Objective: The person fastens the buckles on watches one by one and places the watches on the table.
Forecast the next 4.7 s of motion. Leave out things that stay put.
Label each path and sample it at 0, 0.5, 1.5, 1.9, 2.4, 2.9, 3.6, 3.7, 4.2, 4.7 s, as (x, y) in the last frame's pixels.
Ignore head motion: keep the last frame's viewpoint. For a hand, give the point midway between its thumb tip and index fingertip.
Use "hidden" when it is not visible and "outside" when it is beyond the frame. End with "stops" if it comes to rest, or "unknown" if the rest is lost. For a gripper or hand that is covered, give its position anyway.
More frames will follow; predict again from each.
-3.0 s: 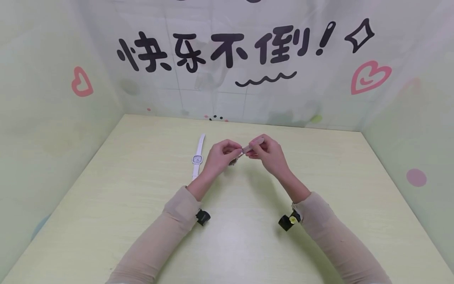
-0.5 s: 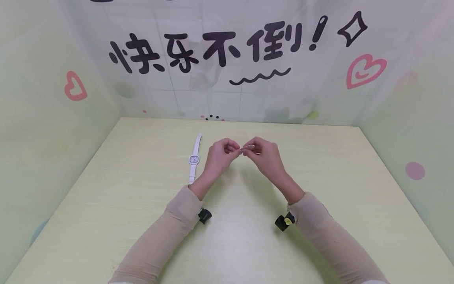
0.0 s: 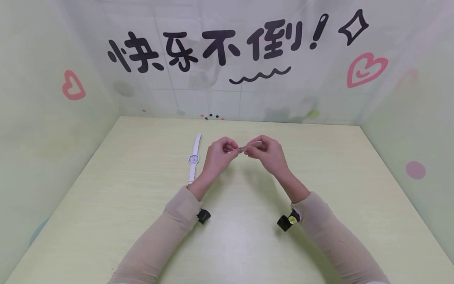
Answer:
white wristwatch: (242, 150) (241, 150) (240, 153) (240, 154) (237, 156) (236, 159) (236, 157) (236, 157) (236, 155) (238, 154)

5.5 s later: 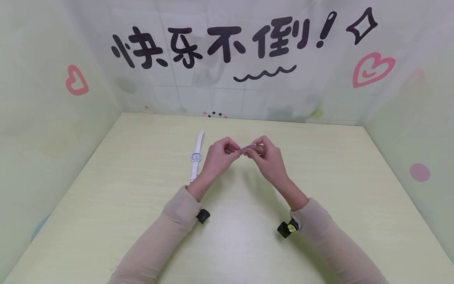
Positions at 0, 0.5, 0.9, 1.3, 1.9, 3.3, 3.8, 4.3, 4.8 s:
left hand: (234, 151) (234, 149) (236, 148) (233, 149) (231, 147) (235, 141) (238, 140) (235, 140) (240, 146)
right hand: (243, 148) (244, 147) (241, 146) (239, 147) (236, 147) (240, 139) (244, 139) (241, 143) (244, 146)

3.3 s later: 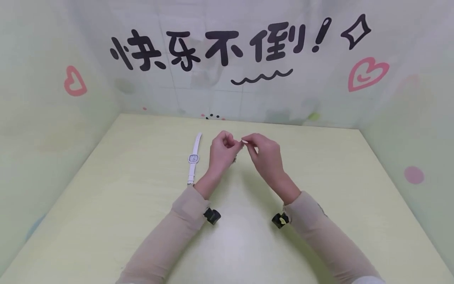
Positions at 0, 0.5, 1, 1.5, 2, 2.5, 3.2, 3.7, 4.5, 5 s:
white wristwatch: (241, 146) (242, 151) (240, 151) (242, 156) (238, 153) (235, 155) (237, 154) (235, 154) stops
left hand: (232, 143) (235, 142) (233, 142) (237, 148) (236, 153) (234, 150) (234, 146) (233, 146) (230, 147) (231, 150)
right hand: (237, 141) (241, 141) (239, 145) (241, 148) (240, 152) (235, 142) (239, 143) (239, 146) (237, 148) (234, 151)

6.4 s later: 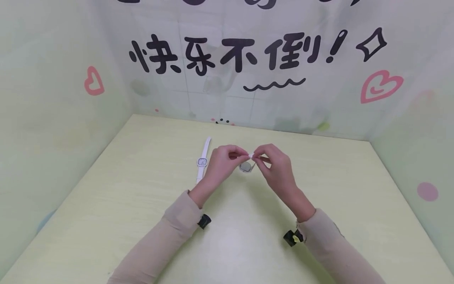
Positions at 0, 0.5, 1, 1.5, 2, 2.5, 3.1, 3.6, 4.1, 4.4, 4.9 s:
right hand: (247, 157) (245, 159) (240, 164) (241, 161) (243, 160) stops

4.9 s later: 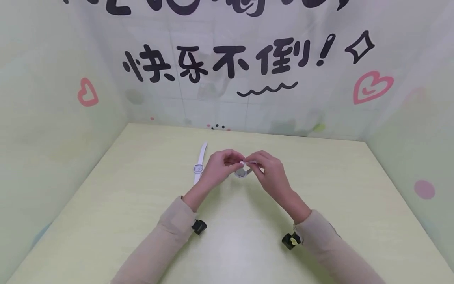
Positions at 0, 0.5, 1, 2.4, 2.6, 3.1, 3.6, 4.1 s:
left hand: (237, 161) (235, 157) (232, 156) (232, 160) (231, 158) (228, 159) (229, 165) (232, 169)

